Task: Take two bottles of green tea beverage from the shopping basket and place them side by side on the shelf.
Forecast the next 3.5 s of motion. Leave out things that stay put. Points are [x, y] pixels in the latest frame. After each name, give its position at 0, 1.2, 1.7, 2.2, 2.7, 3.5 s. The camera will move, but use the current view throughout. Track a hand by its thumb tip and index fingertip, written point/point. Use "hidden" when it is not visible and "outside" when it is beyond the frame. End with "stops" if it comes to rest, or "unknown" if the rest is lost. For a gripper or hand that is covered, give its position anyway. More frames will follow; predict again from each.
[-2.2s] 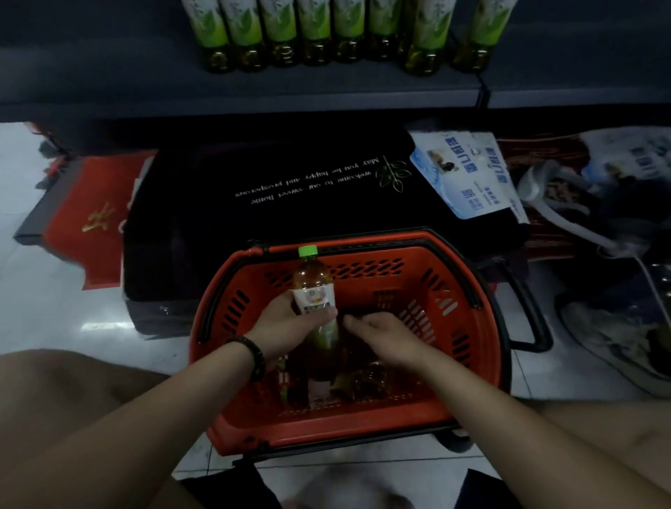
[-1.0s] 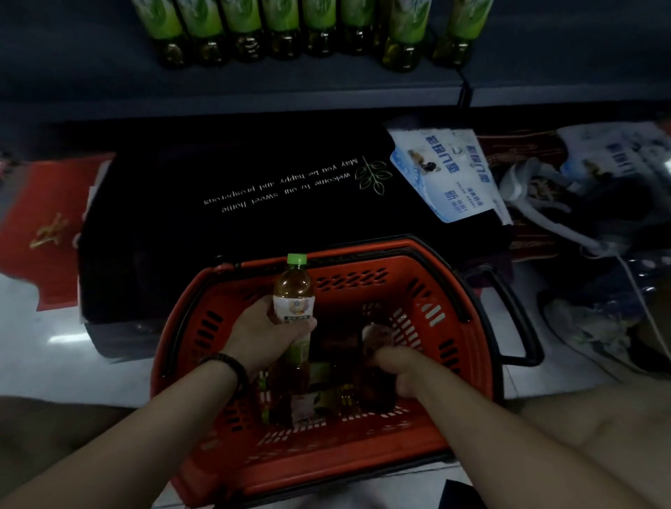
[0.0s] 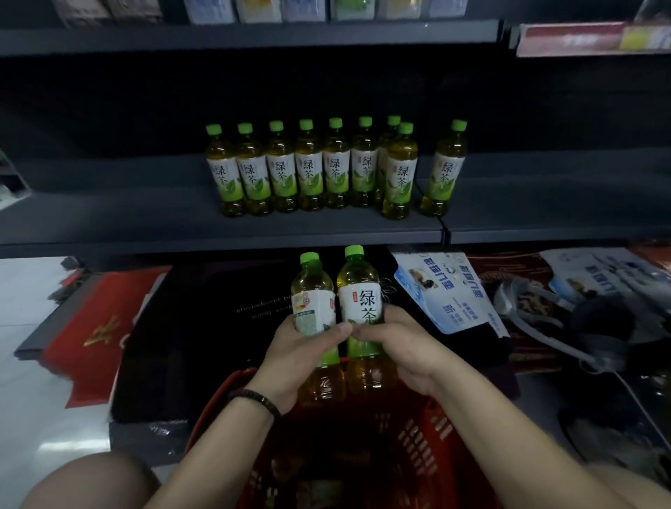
green tea bottle: [317, 327] [299, 182] stops
green tea bottle: [362, 317] [356, 179] [339, 178] stops
left hand: [348, 325]/[344, 314] [305, 183]/[292, 168] [301, 188]/[296, 177] [297, 250]/[302, 239] [292, 424]/[295, 418] [254, 421]/[252, 415]
right hand: [351, 336]/[344, 322] [341, 192]/[355, 172] [328, 194]/[341, 172] [338, 249]/[342, 246] [344, 443]/[344, 450] [304, 448]/[323, 450]

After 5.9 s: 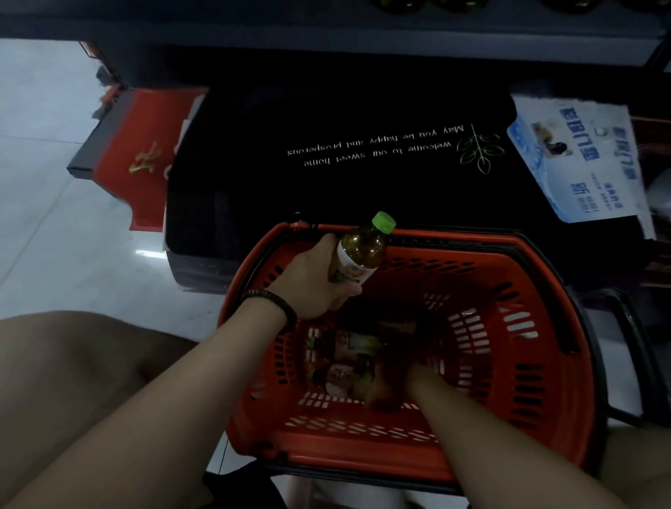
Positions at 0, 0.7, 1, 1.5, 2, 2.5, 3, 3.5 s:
green tea bottle: [351, 264] [321, 301] [359, 236] [376, 195] [359, 127] outside outside outside
green tea bottle: [354, 381] [395, 333] [479, 220] [480, 192] [484, 148] outside outside outside
left hand: [358, 288]/[350, 245] [349, 289]/[339, 261] [371, 224]/[369, 204] [425, 213]/[389, 189] [378, 154]/[370, 134] outside outside outside
right hand: [366, 383]/[377, 369] [389, 373]/[384, 351] [436, 298]/[436, 264] [427, 199]/[430, 194] [414, 203]/[434, 163] outside outside outside

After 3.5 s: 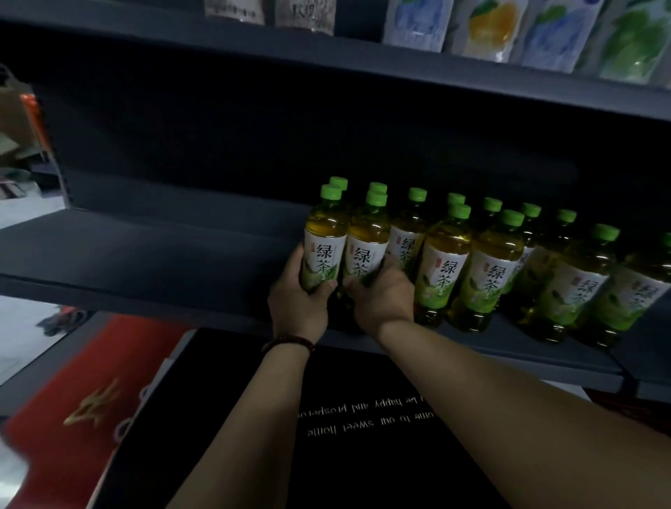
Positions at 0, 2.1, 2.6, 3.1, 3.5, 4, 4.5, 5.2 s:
left hand: [333, 286]/[307, 244] outside outside outside outside outside outside outside

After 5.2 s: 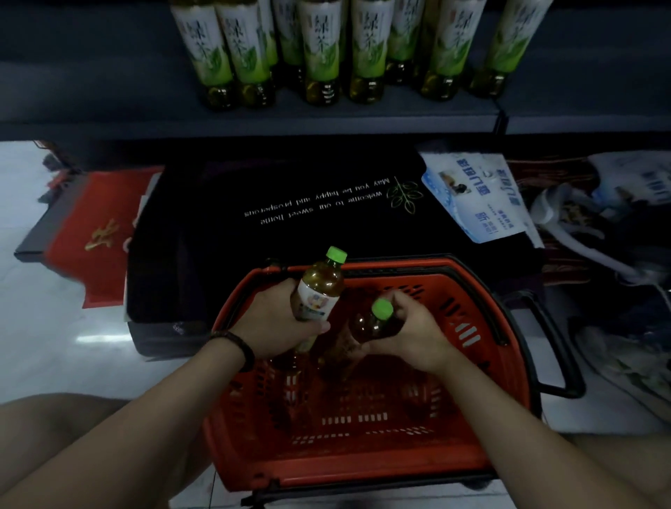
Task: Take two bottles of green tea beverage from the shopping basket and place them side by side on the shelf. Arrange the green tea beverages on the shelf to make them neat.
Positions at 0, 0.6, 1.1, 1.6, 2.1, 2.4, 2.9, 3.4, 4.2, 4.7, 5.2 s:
green tea bottle: [313, 304] [342, 232] [328, 200] [235, 165] [70, 39] [78, 34] [101, 46] [95, 42] [99, 47] stops
green tea bottle: [359, 338] [404, 225] [405, 193] [325, 175] [158, 30] [135, 32] [148, 36] stops
green tea bottle: [454, 35] [454, 35] [454, 35] [454, 35] [454, 35] [454, 35] [454, 35] [454, 35] [454, 35] [454, 35] [439, 31]
left hand: [328, 324]/[317, 294] [363, 223]/[363, 216] [346, 192]/[339, 186] [239, 164]/[253, 148] [79, 46]/[59, 23] [90, 36]/[66, 13] [123, 84]/[82, 53] [119, 99]/[97, 91] [396, 118]/[385, 114] [475, 63]/[434, 48] [449, 75]/[424, 64]
right hand: [366, 352]/[375, 315] [387, 205]/[380, 204] [399, 169]/[386, 168] [306, 198]/[321, 150] [140, 50]/[153, 11] [115, 46]/[131, 8] [142, 57]/[162, 42] [151, 87]/[176, 88] [454, 72]/[458, 84] [498, 66]/[540, 56] [483, 59]/[507, 45]

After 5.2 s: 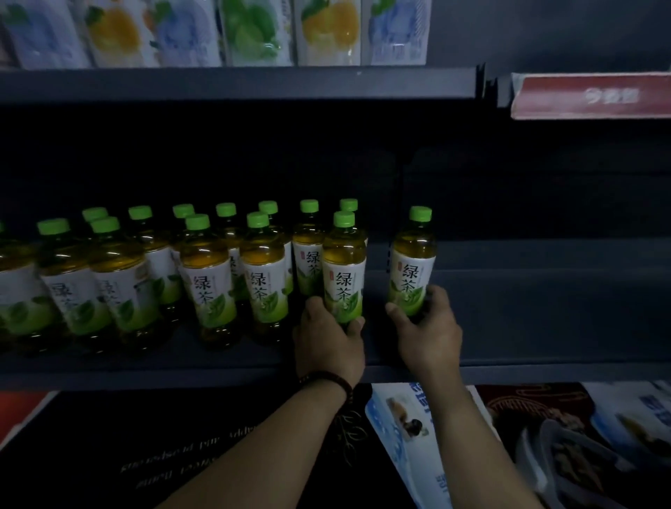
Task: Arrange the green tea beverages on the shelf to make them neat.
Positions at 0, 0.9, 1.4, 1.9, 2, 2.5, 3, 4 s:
green tea bottle: [344, 275] [306, 275] [305, 274] [285, 276] stops
green tea bottle: [411, 270] [351, 275] stops
left hand: [358, 317]/[331, 305] [325, 310]/[310, 304] [302, 317]/[290, 310] [212, 333]/[189, 321] [216, 328]/[190, 310] [227, 329]/[204, 302] [226, 321]/[208, 302] [230, 319]/[216, 294]
right hand: [391, 304]/[416, 290] [342, 313]/[363, 294] [339, 315]/[365, 296] [268, 360]/[283, 333] [256, 353]/[279, 320] [299, 352]/[340, 318] [237, 343]/[261, 326] [246, 308]/[275, 306]

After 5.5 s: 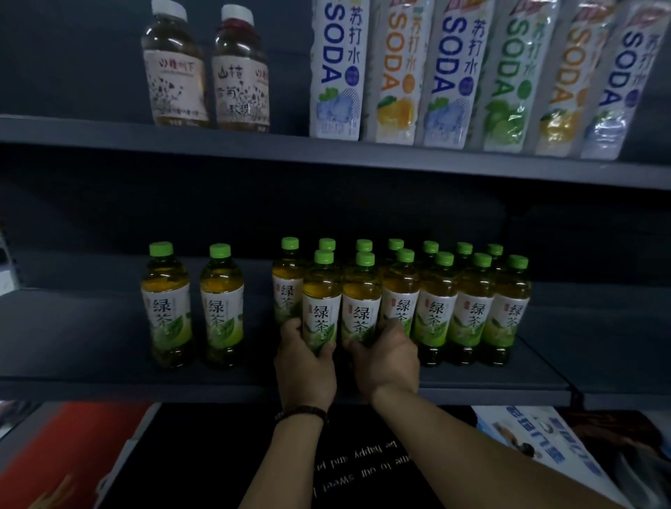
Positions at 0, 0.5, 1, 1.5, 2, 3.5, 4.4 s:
green tea bottle: [167, 305] [167, 305] [167, 305] [167, 305] [178, 303] [250, 301] [251, 298]
green tea bottle: [222, 305] [222, 305] [222, 305] [222, 305] [222, 303] [285, 301] [286, 300]
left hand: [329, 342]/[306, 321] [330, 336]/[309, 313] [322, 335]/[304, 317] [116, 315]/[90, 312] [193, 333]/[171, 310] [265, 329]/[239, 302] [265, 330]/[242, 305]
right hand: [350, 339]/[375, 333] [355, 333]/[376, 331] [354, 332]/[370, 337] [235, 346]/[258, 339] [202, 332]/[240, 318] [287, 329]/[303, 323] [278, 342]/[294, 333]

